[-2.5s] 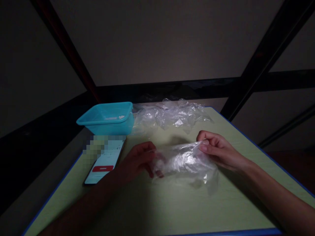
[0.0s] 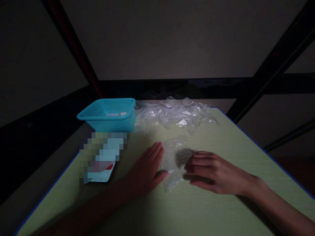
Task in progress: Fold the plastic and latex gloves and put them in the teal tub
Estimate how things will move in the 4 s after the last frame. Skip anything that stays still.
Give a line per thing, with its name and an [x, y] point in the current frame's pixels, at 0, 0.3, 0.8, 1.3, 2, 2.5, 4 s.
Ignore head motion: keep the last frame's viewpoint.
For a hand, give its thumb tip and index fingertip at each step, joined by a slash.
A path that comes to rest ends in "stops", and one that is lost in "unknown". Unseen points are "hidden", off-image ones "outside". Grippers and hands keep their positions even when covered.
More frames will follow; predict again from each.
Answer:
clear plastic glove: [176, 161] [177, 161] [176, 161] [177, 159] [175, 156] [175, 157] [177, 149]
left hand: [166, 173]/[167, 151] [167, 178]/[171, 178] [164, 193]/[170, 183] [167, 185]/[167, 183] [165, 177]/[169, 174] [162, 167]/[166, 166] [160, 156]/[160, 163]
right hand: [190, 182]/[187, 178] [190, 181]/[193, 181] [191, 178]/[193, 183] [194, 177]/[193, 182] [185, 170]/[190, 174] [185, 171]/[191, 176] [192, 149]/[196, 157]

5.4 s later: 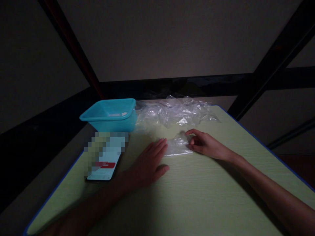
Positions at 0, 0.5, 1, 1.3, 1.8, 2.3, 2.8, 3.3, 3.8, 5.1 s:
left hand: [166, 167]/[169, 147] [167, 168]/[169, 148] [168, 168]/[169, 148] [168, 169]/[171, 150] [168, 169]/[172, 151] [168, 169]/[171, 150] [166, 168]/[168, 145] [165, 165]/[166, 146] [160, 156]/[166, 148] [161, 157]/[165, 158]
right hand: [188, 146]/[185, 137] [195, 145]/[191, 136] [196, 138]/[190, 135] [169, 160]/[167, 143] unknown

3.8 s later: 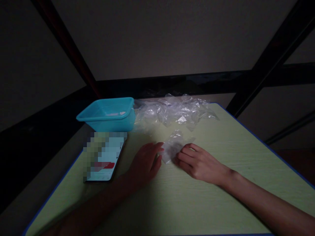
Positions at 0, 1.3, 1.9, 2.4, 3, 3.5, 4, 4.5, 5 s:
clear plastic glove: [174, 147] [174, 146] [173, 156] [178, 161] [174, 163] [170, 160] [170, 158] [174, 164] [174, 163]
left hand: [159, 155]/[166, 147] [161, 156]/[165, 157] [164, 166]/[169, 155] [156, 142]/[170, 150] [172, 160]/[172, 161] [166, 156]/[165, 158] [165, 154]/[166, 160] [161, 157]/[169, 156] [167, 158]/[167, 154]
right hand: [176, 162]/[180, 166] [175, 159]/[175, 159] [180, 164]/[168, 159] [182, 148]/[179, 148] [176, 147]/[171, 152] [174, 159]/[175, 159] [177, 154]/[175, 151] [180, 151]/[178, 151] [178, 155]/[174, 146]

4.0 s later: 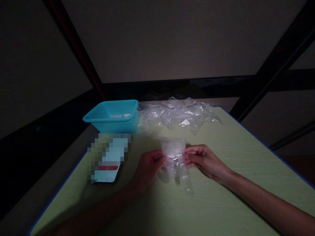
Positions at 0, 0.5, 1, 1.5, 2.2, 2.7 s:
clear plastic glove: [175, 161] [178, 168] [178, 167] [177, 165] [175, 158] [180, 150]
right hand: [181, 157]/[179, 154] [184, 155]/[182, 155] [182, 159]/[179, 149] [182, 163]/[176, 139] [181, 162]/[176, 152] [183, 157]/[180, 139]

